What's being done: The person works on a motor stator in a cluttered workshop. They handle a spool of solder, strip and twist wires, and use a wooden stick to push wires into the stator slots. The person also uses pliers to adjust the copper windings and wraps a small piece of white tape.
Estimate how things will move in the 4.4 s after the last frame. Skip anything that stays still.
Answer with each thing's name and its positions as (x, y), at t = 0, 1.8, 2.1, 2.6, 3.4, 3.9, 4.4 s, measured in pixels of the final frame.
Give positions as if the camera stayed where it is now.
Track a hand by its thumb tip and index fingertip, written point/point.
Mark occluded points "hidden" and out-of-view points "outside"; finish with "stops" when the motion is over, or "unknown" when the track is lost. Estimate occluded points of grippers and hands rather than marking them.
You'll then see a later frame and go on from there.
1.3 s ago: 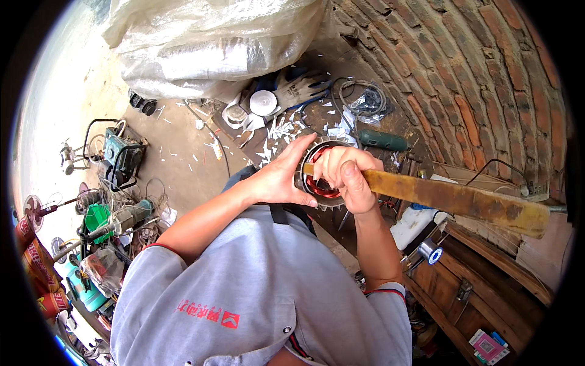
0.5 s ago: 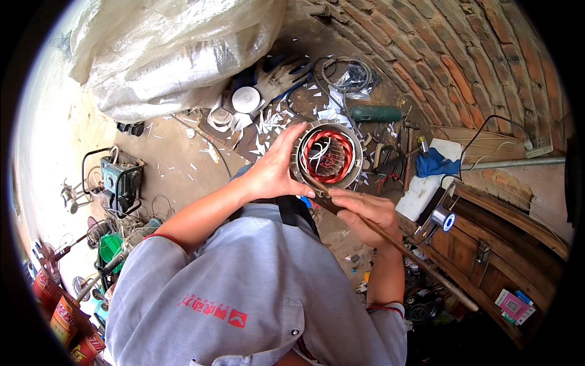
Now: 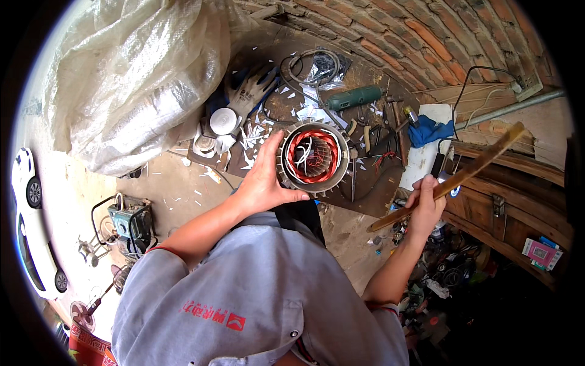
flat wooden stick: (450, 183) (402, 136) stops
long steel scissors: (354, 174) (354, 174) (354, 174) (354, 174) (351, 164) (375, 167) (401, 200)
left hand: (304, 200)/(279, 130) (258, 151)/(256, 136) (265, 144)/(267, 132) (286, 125)/(299, 114) (247, 145)/(258, 135) (261, 145)/(263, 135) (263, 145)/(266, 136)
right hand: (431, 176)/(419, 187) (367, 172)/(379, 161) (347, 177)/(364, 160) (329, 173)/(345, 148) (347, 180)/(356, 178) (362, 174)/(368, 173) (394, 197)/(403, 190)

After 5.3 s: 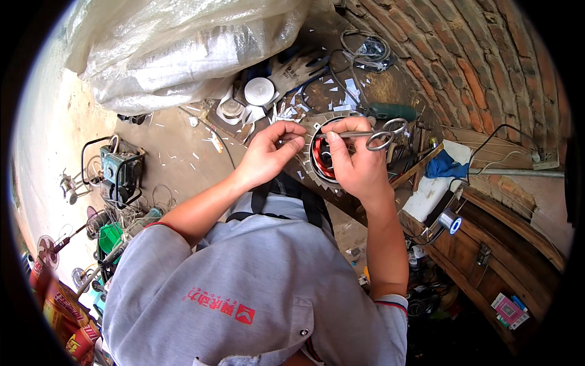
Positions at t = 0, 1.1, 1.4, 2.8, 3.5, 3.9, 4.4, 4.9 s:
long steel scissors: (364, 135) (356, 105) (356, 108) (364, 178) (351, 187) (355, 182) (373, 184) (353, 128)
left hand: (300, 141)/(303, 132) (302, 140)/(304, 132) (301, 140)/(303, 132) (296, 164)/(293, 150) (316, 209)/(304, 165) (321, 208)/(303, 162) (304, 195)/(294, 153) (304, 200)/(291, 159)
right hand: (331, 134)/(337, 129) (332, 114)/(335, 112) (340, 109)/(342, 109) (361, 175)/(359, 168) (339, 181)/(339, 173) (349, 178)/(348, 171) (362, 179)/(363, 168) (328, 134)/(336, 132)

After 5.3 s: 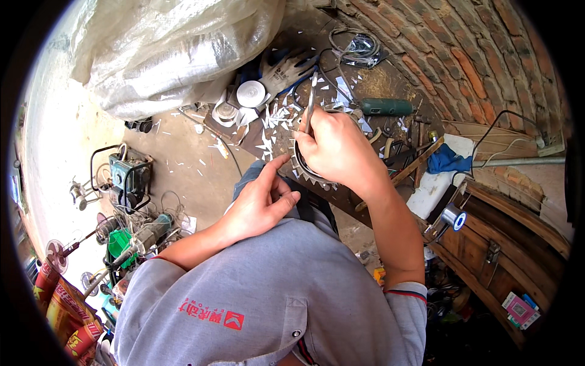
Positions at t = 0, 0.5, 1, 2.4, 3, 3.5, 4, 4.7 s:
long steel scissors: (310, 108) (372, 140) (354, 186) (395, 178) (392, 184) (368, 183) (382, 179) (378, 181)
left hand: (295, 197)/(286, 158) (294, 191)/(287, 156) (290, 188)/(288, 155) (303, 168)/(304, 158) (308, 168)/(312, 159) (317, 169)/(323, 163) (317, 168)/(323, 163) (317, 172)/(318, 164)
right hand: (302, 129)/(310, 129) (345, 150)/(348, 148) (331, 179)/(333, 175) (393, 169)/(389, 166) (384, 176)/(382, 173) (354, 182)/(353, 177) (364, 175)/(364, 174) (370, 176)/(366, 173)

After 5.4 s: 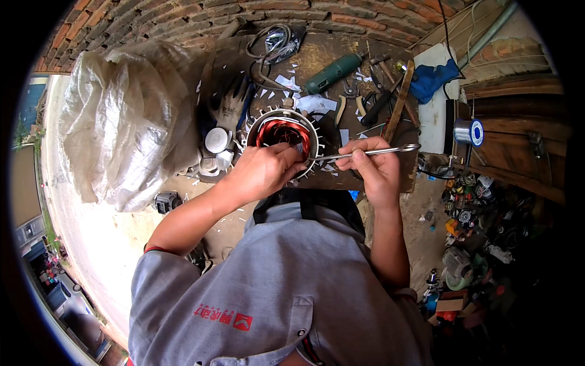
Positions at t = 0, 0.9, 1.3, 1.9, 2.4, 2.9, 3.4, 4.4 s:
long steel scissors: (367, 153) (352, 156) (368, 154) (353, 160) (352, 161) (360, 168) (362, 167) (347, 142)
left hand: (297, 167)/(292, 161) (289, 193)/(287, 179) (264, 150)/(262, 137) (271, 130)/(274, 118) (275, 134)/(279, 122) (282, 136)/(286, 125) (277, 136)/(286, 122) (269, 147)/(273, 126)
right hand: (357, 149)/(354, 148) (334, 157)/(331, 153) (354, 150)/(353, 144) (330, 152)/(332, 145) (328, 152)/(332, 146) (336, 157)/(339, 151) (340, 156)/(344, 151) (320, 133)/(323, 124)

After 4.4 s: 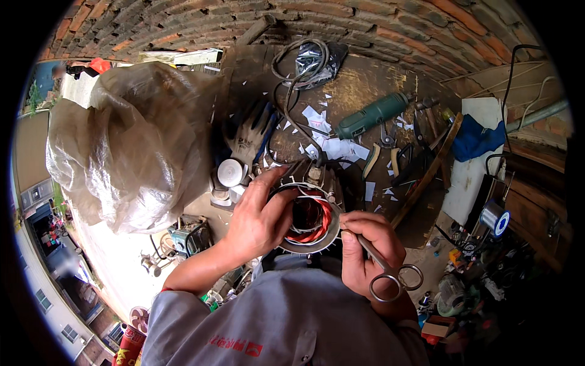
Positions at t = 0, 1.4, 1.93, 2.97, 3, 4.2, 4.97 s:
long steel scissors: (371, 251) (339, 202) (339, 222) (320, 238) (321, 238) (358, 271) (381, 279)
left hand: (287, 209)/(294, 190) (308, 211)/(292, 180) (307, 203)/(286, 180) (299, 215)/(275, 193) (299, 219)/(273, 195) (294, 194)/(285, 184) (300, 182)/(289, 178)
right hand: (345, 230)/(351, 222) (324, 188)/(325, 185) (319, 203)/(319, 197) (303, 216)/(304, 210) (304, 214)/(305, 209) (364, 247)/(366, 239) (372, 256)/(374, 249)

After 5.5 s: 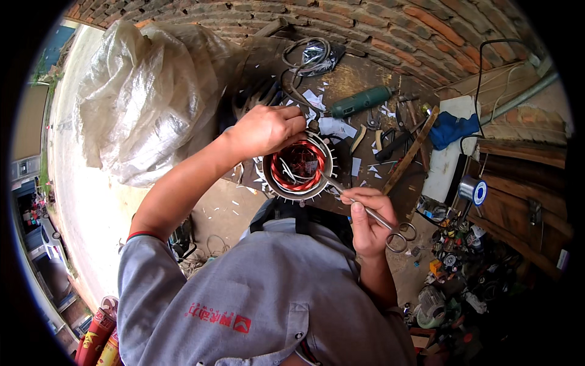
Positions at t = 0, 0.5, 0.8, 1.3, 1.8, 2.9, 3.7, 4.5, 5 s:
long steel scissors: (370, 211) (394, 185) (368, 150) (365, 145) (365, 145) (365, 145) (365, 145) (370, 150) (367, 171)
small white insulation paper piece: (356, 167) (356, 167) (356, 167) (356, 167) (356, 167) (356, 167) (355, 162) (364, 186) (374, 217)
left hand: (299, 137)/(293, 129) (276, 149)/(280, 139) (289, 151)/(292, 137) (290, 150)/(293, 137) (294, 149)/(297, 137) (265, 148)/(264, 133) (267, 149)/(266, 134) (232, 202)/(232, 192) (288, 234)/(290, 232)
right hand: (356, 203)/(358, 197) (379, 180)/(382, 176) (357, 156)/(361, 156) (373, 158)/(373, 159) (314, 152)/(313, 140) (346, 174)/(353, 179) (357, 168)/(359, 157) (372, 173)/(369, 176) (377, 194)/(378, 184)

